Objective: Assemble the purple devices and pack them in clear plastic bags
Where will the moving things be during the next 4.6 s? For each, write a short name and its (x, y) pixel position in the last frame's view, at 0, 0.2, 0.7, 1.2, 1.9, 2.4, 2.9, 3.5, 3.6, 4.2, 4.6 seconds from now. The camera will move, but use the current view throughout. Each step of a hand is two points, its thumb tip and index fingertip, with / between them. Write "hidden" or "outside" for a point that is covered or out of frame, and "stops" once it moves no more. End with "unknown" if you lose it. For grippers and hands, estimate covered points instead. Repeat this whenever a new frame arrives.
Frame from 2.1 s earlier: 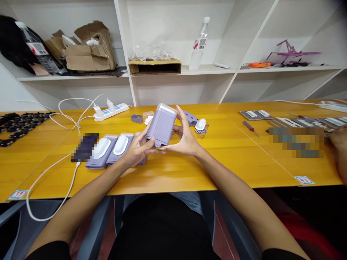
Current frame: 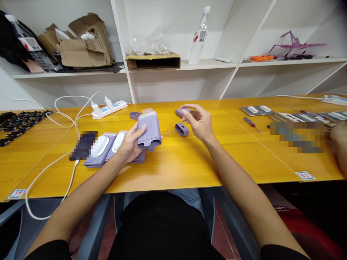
loose metal spring: (202, 129) (202, 129) (204, 129) (206, 128) (213, 129) (214, 129) (214, 129) (218, 132) (218, 132) (222, 135) (222, 135)
small purple slotted plate: (201, 129) (201, 129) (201, 129) (201, 129) (201, 129) (201, 129) (201, 129) (201, 130) (202, 129) (198, 127) (195, 125)
left hand: (149, 125)/(151, 118) (145, 120)/(152, 118) (138, 116)/(151, 118) (137, 116)/(152, 119) (134, 119)/(150, 119) (135, 122)/(148, 119) stops
right hand: (183, 110)/(182, 108) (203, 113)/(205, 114) (202, 121)/(206, 123) (201, 120)/(205, 128) (211, 125)/(213, 123) (213, 126)/(214, 120) (210, 121)/(212, 117) (200, 131)/(202, 125) (200, 131)/(202, 126) (199, 124)/(199, 124) (193, 119)/(198, 117)

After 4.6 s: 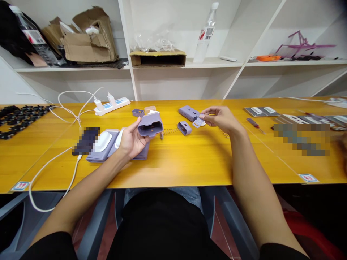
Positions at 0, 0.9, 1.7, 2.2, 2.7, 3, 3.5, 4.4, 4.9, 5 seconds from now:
purple ribbed device body with clear top: (151, 124) (149, 123) (149, 117) (142, 114) (140, 113) (139, 113) (138, 112) stops
purple end cap with attached spring: (184, 128) (184, 128) (191, 116) (198, 114) (195, 114) (193, 115) (189, 117) stops
small purple slotted plate: (198, 123) (200, 140) stops
left hand: (140, 118)/(152, 116) (138, 116)/(148, 113) (137, 115)/(140, 113) (137, 113)/(135, 112) (137, 113)/(130, 110) (138, 113)/(128, 108) (138, 113)/(126, 109) (139, 114)/(122, 109) stops
right hand: (196, 117)/(201, 116) (196, 133)/(199, 132) (188, 125)/(188, 110) (198, 123)/(192, 107) (192, 123)/(190, 107) (191, 124)/(187, 109) (186, 125)/(184, 113) (184, 123)/(184, 114) (184, 125)/(184, 114) (184, 126)/(183, 114)

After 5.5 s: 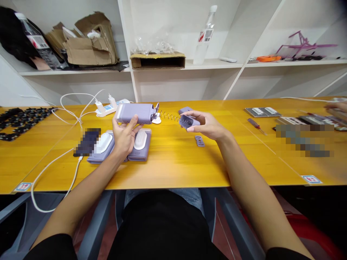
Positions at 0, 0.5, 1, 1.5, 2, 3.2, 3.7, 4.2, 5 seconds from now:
purple ribbed device body with clear top: (136, 113) (139, 115) (141, 116) (142, 116) (144, 117) (145, 118) (146, 119) (147, 120) (148, 122)
purple end cap with attached spring: (188, 122) (188, 121) (184, 125) (181, 127) (180, 130) (173, 127) (172, 125) (173, 124) (176, 122)
left hand: (139, 116)/(124, 114) (141, 118)/(126, 111) (143, 119)/(127, 109) (145, 121)/(125, 106) (147, 122)/(127, 105) (149, 124)/(129, 108) (150, 125)/(130, 111) (146, 121)/(135, 109) (147, 122)/(133, 114)
right hand: (185, 130)/(182, 117) (183, 130)/(180, 116) (177, 130)/(173, 124) (172, 128)/(165, 114) (176, 133)/(165, 112) (161, 139)/(167, 116) (163, 135)/(166, 114) (163, 135)/(169, 112) (168, 133)/(172, 112)

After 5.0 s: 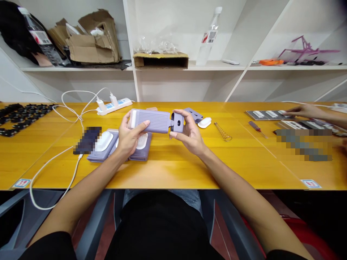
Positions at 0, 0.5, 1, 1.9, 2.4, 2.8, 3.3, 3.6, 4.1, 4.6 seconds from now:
purple ribbed device body with clear top: (150, 121) (158, 131) (161, 132) (162, 134) (160, 134) (160, 133) (161, 134) (162, 134) (165, 146) (161, 150)
purple end cap with attached spring: (178, 123) (183, 120) (185, 118) (190, 123) (188, 124) (187, 125) (188, 124) (189, 124) (184, 128) (172, 129)
left hand: (149, 121)/(135, 113) (161, 135)/(153, 122) (165, 137)/(158, 125) (165, 142)/(161, 126) (164, 141)/(161, 126) (163, 142)/(161, 126) (163, 141)/(160, 125) (164, 141)/(160, 125) (171, 150)/(166, 135) (170, 143)/(165, 133)
right hand: (170, 134)/(174, 112) (174, 128)/(180, 110) (177, 130)/(180, 115) (178, 137)/(181, 121) (176, 138)/(178, 120) (177, 140)/(175, 120) (180, 139)/(175, 116) (183, 140)/(175, 116) (176, 140)/(171, 122) (173, 137)/(164, 122)

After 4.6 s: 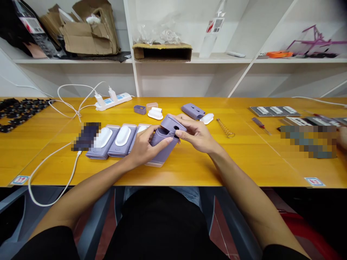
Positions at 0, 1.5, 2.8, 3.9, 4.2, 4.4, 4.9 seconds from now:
purple ribbed device body with clear top: (162, 147) (161, 150) (163, 154) (168, 143) (169, 142) (169, 142) (170, 139)
purple end cap with attached spring: (174, 125) (168, 130) (169, 134) (173, 132) (173, 129) stops
left hand: (171, 140)/(166, 129) (170, 138)/(164, 132) (178, 158)/(151, 110) (174, 153)/(167, 120) (175, 154)/(168, 122) (175, 154)/(168, 120) (171, 147)/(167, 120)
right hand: (174, 133)/(165, 118) (171, 133)/(168, 122) (168, 140)/(166, 130) (174, 137)/(169, 125) (171, 141)/(170, 123) (168, 145)/(170, 122) (167, 144)/(168, 120)

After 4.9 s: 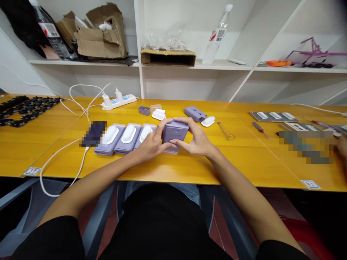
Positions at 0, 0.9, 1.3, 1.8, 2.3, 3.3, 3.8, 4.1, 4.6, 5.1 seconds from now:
purple ribbed device body with clear top: (173, 138) (173, 137) (174, 135) (179, 120) (168, 123) (157, 120) (164, 125) (168, 120) (169, 116) (171, 127)
purple end cap with attached spring: (177, 129) (176, 125) (176, 124) (188, 130) (182, 140) (154, 137) (158, 144) (162, 139) (165, 135) (166, 145)
white oval mount piece: (208, 121) (208, 121) (208, 121) (208, 121) (208, 121) (208, 121) (208, 120) (210, 119) (217, 114) (205, 112)
left hand: (174, 146)/(171, 120) (176, 145)/(168, 113) (174, 144)/(166, 115) (169, 132)/(158, 109) (164, 123)/(162, 106) (145, 110)/(163, 111) (152, 111)/(170, 115) (159, 107)/(176, 112) (162, 105)/(176, 108) (164, 115)/(178, 117)
right hand: (171, 143)/(172, 120) (170, 139)/(172, 118) (171, 139)/(175, 116) (180, 132)/(191, 123) (175, 139)/(183, 131) (206, 113)/(208, 110) (199, 122)/(205, 119) (203, 123)/(206, 117) (207, 118)/(217, 108) (203, 118)/(202, 108)

